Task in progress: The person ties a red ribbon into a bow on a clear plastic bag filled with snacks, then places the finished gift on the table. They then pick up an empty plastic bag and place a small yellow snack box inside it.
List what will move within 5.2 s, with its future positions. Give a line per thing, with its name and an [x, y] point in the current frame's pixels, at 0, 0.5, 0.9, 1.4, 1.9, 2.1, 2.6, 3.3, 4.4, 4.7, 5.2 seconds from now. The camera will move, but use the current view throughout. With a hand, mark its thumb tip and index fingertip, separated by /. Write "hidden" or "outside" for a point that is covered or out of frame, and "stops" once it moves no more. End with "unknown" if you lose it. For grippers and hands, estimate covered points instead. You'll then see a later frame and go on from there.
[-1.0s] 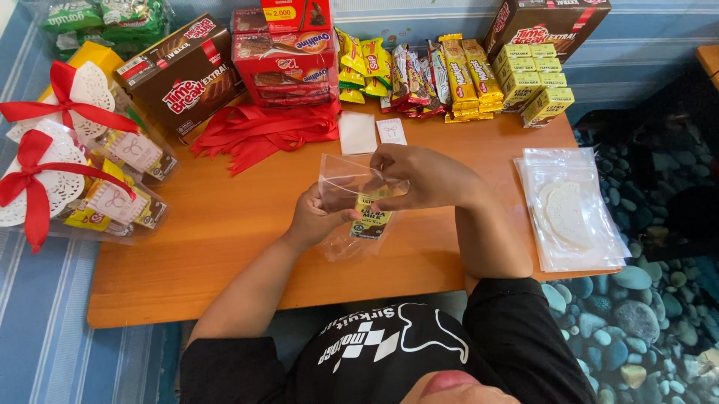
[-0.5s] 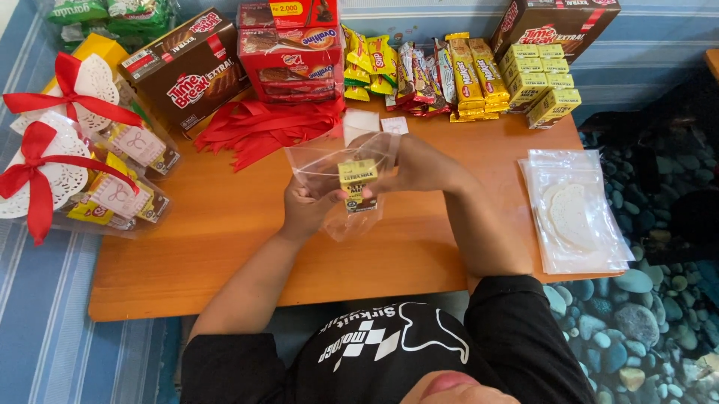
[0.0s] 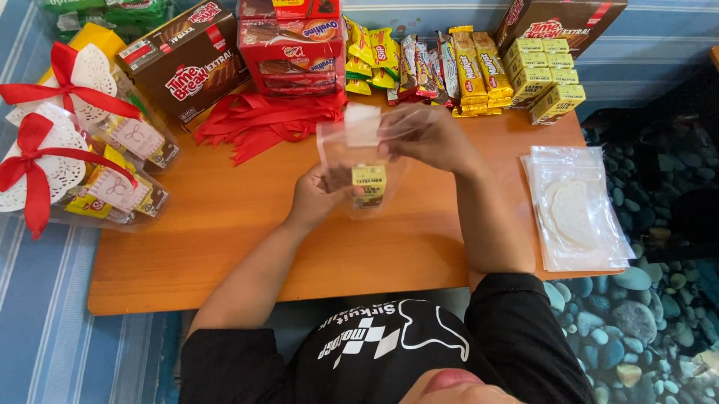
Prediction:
clear plastic zip pouch: [359, 163] [320, 122] [330, 99] [322, 102] [318, 96] [315, 94] [317, 97] [327, 100] [326, 109] stops
small yellow Ultra Milk carton: [368, 186] [347, 166] [353, 146] [348, 149] [348, 145] [348, 144] [350, 146] [355, 147] [352, 153] stops
left hand: [364, 192]/[350, 161] [332, 163]/[317, 147] [341, 171]/[321, 149] [338, 165]/[323, 159] [336, 161]/[323, 152] [337, 170]/[321, 143] [342, 173]/[324, 157] [341, 168]/[328, 150] [349, 179]/[328, 158] [351, 177]/[331, 156] [349, 177]/[330, 145]
right hand: [380, 151]/[377, 141] [355, 183]/[343, 131] [354, 168]/[342, 139] [352, 188]/[338, 145] [350, 189]/[339, 152] [353, 184]/[341, 150] [352, 185]/[341, 154] [350, 171]/[343, 142] [354, 167]/[351, 145] [360, 162]/[366, 141] [356, 155]/[366, 140]

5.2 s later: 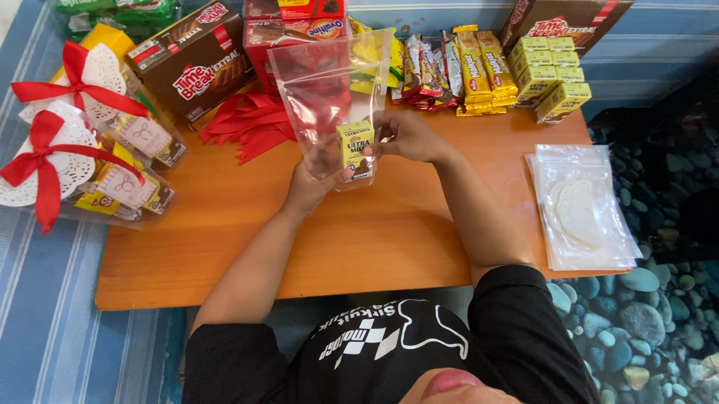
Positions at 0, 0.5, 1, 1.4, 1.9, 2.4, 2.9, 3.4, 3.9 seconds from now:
clear plastic zip pouch: [334, 107] [333, 110] [337, 110] [336, 110] [336, 111] [349, 119] [350, 118] [350, 122] [340, 118]
small yellow Ultra Milk carton: [356, 150] [358, 157] [358, 157] [358, 157] [358, 157] [366, 163] [365, 164] [367, 165] [363, 160]
left hand: [353, 173]/[334, 142] [354, 176]/[343, 153] [353, 176]/[345, 156] [351, 175]/[343, 157] [348, 170]/[342, 155] [355, 176]/[346, 158] stops
right hand: [360, 151]/[370, 136] [368, 160]/[372, 142] [367, 163]/[376, 144] [369, 165]/[379, 146] [368, 165]/[378, 142] [378, 163]/[364, 136] [382, 162]/[363, 135] [450, 69]/[434, 82] [560, 31]/[554, 46]

